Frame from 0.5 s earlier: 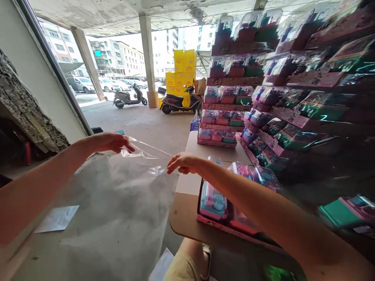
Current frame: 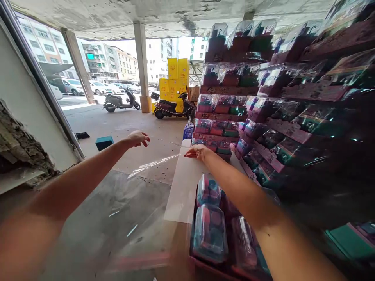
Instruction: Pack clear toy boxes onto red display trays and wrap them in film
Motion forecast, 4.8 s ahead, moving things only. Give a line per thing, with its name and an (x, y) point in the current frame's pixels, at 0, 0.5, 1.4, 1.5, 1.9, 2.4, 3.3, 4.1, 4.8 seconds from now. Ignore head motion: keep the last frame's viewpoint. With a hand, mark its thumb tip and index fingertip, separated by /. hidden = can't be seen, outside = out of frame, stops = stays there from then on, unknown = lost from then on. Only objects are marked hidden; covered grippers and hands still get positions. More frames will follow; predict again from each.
clear plastic film sheet: (144, 191) (210, 149) (252, 228) (252, 231) (251, 238) (250, 239) (245, 233) (245, 233) (244, 230)
left hand: (153, 140)/(150, 141) (195, 118)/(199, 120) (205, 225)/(213, 232) (203, 236)/(214, 242) (195, 261)/(220, 264) (189, 251)/(194, 250) (206, 274)/(202, 266) (199, 271)/(197, 263) (193, 268)/(192, 250)

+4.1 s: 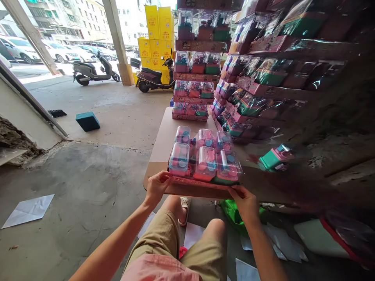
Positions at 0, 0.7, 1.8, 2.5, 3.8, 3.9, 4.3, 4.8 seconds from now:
left hand: (173, 179)/(172, 177) (170, 180)/(169, 172) (170, 179)/(169, 172) (168, 176)/(170, 175) (169, 176)/(171, 177) (169, 176)/(172, 177) (169, 176)/(171, 177) (168, 169)/(167, 171)
right hand: (228, 186)/(230, 189) (228, 187)/(229, 189) (228, 188)/(229, 190) (228, 187)/(231, 191) (183, 200)/(179, 187) (184, 199)/(181, 185) (227, 200)/(230, 188) (223, 188)/(225, 189)

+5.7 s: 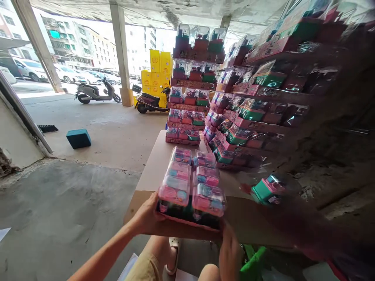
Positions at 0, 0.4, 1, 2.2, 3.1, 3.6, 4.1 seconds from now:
clear plastic film sheet: (192, 185) (192, 183) (193, 189) (190, 194) (190, 195) (190, 192) (190, 192)
left hand: (163, 213)/(163, 186) (162, 208)/(152, 194) (150, 197)/(157, 187) (158, 221)/(151, 230) (158, 220)/(148, 239) (153, 214)/(143, 234) (155, 215)/(153, 228)

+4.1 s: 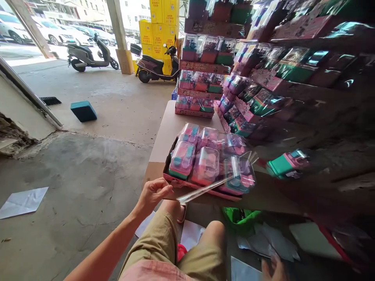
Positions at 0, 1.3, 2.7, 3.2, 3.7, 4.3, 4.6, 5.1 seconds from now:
left hand: (173, 186)/(171, 197) (173, 191)/(164, 200) (171, 182)/(170, 186) (170, 179)/(170, 184) (170, 178)/(169, 183) (170, 176)/(167, 184) (170, 176)/(168, 183) (168, 176)/(167, 178)
right hand: (262, 239)/(266, 234) (245, 205)/(243, 206) (235, 202)/(233, 205) (234, 200)/(234, 203) stops

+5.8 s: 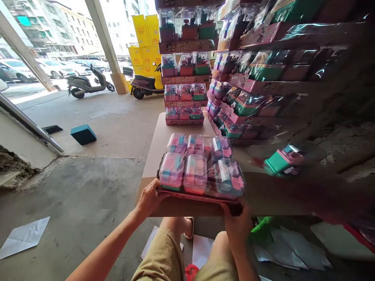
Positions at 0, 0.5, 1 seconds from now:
right hand: (223, 201)/(235, 196) (197, 218)/(195, 201) (206, 194)/(240, 188)

